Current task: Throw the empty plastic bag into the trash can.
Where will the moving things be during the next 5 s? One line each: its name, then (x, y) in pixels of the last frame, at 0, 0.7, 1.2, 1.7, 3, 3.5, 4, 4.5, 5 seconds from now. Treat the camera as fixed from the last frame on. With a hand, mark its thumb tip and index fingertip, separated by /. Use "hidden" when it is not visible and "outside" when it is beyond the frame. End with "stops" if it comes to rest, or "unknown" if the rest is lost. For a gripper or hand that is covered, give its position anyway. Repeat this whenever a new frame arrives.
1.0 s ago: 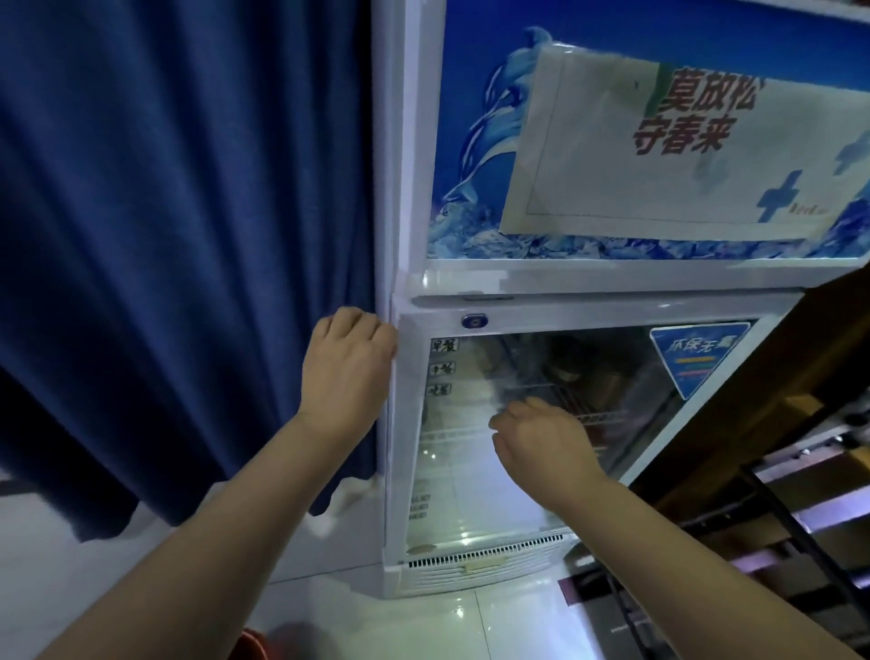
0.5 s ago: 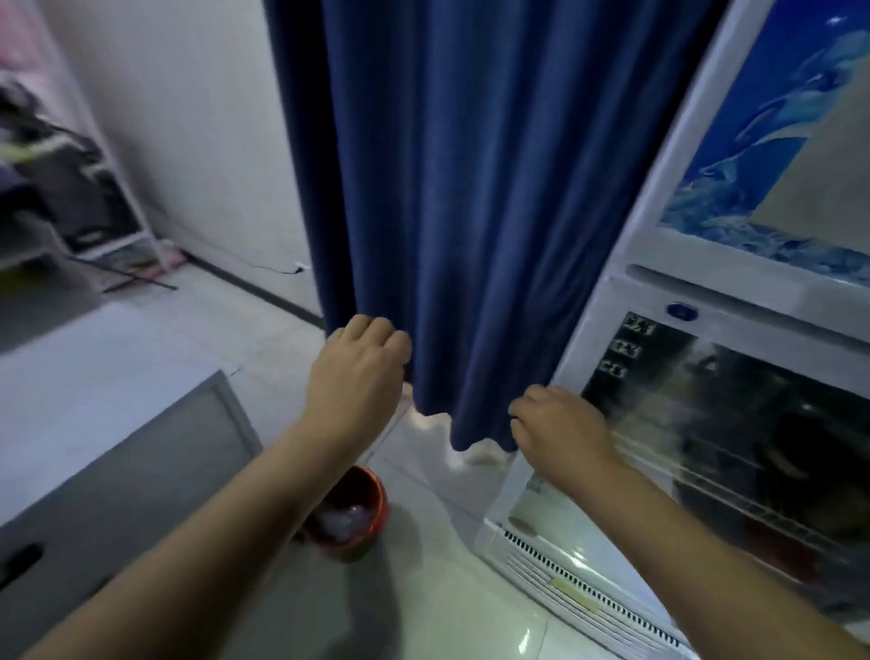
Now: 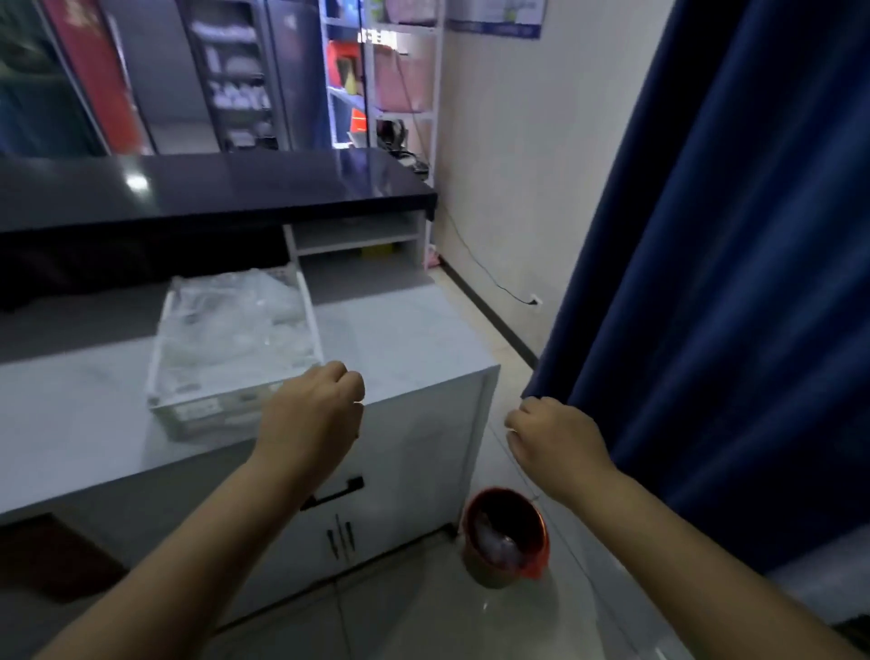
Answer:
clear plastic bag: (234, 329) (234, 329) (234, 329) (250, 319) (265, 345) (317, 294) (450, 337) (534, 419) (524, 502)
left hand: (339, 412)/(339, 410) (115, 379)/(113, 369) (227, 332)/(220, 299) (238, 290)/(218, 243) (220, 324)/(222, 310) (277, 272)/(281, 244) (422, 305)/(426, 291) (528, 381)/(525, 376) (523, 466)/(518, 460)
right hand: (524, 448)/(532, 451) (265, 334)/(256, 328) (256, 313)/(247, 318) (232, 250)/(227, 243) (252, 310)/(245, 297) (301, 281)/(304, 262) (433, 305)/(444, 290) (545, 409)/(552, 370) (535, 487)/(547, 463)

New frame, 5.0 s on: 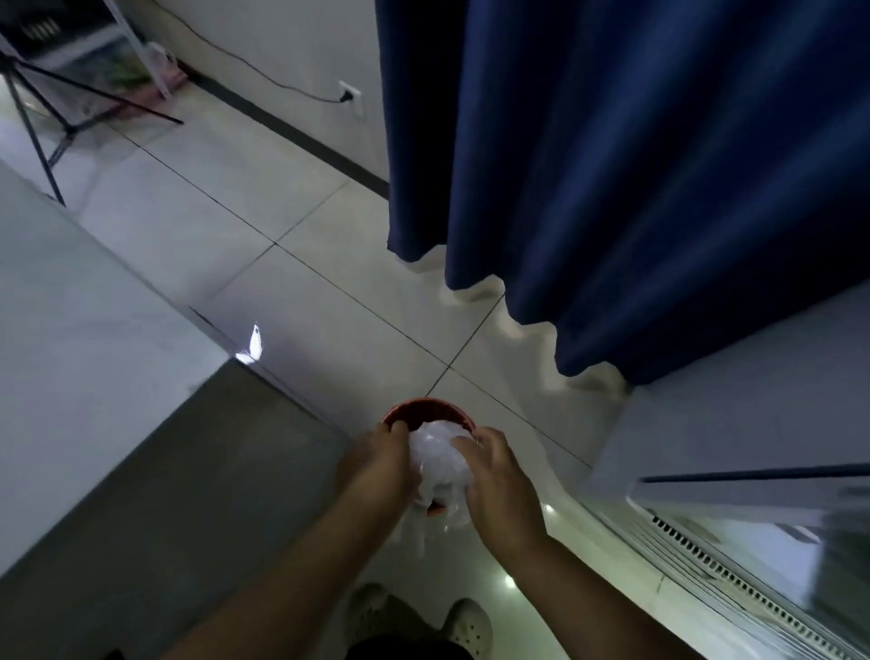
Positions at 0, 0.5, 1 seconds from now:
clear plastic bag: (439, 463) (424, 448) (418, 449)
left hand: (415, 451)/(403, 437) (410, 475)/(411, 442) (407, 452)/(405, 439)
right hand: (448, 481)/(455, 425) (444, 451)/(440, 430) (423, 461)/(423, 436)

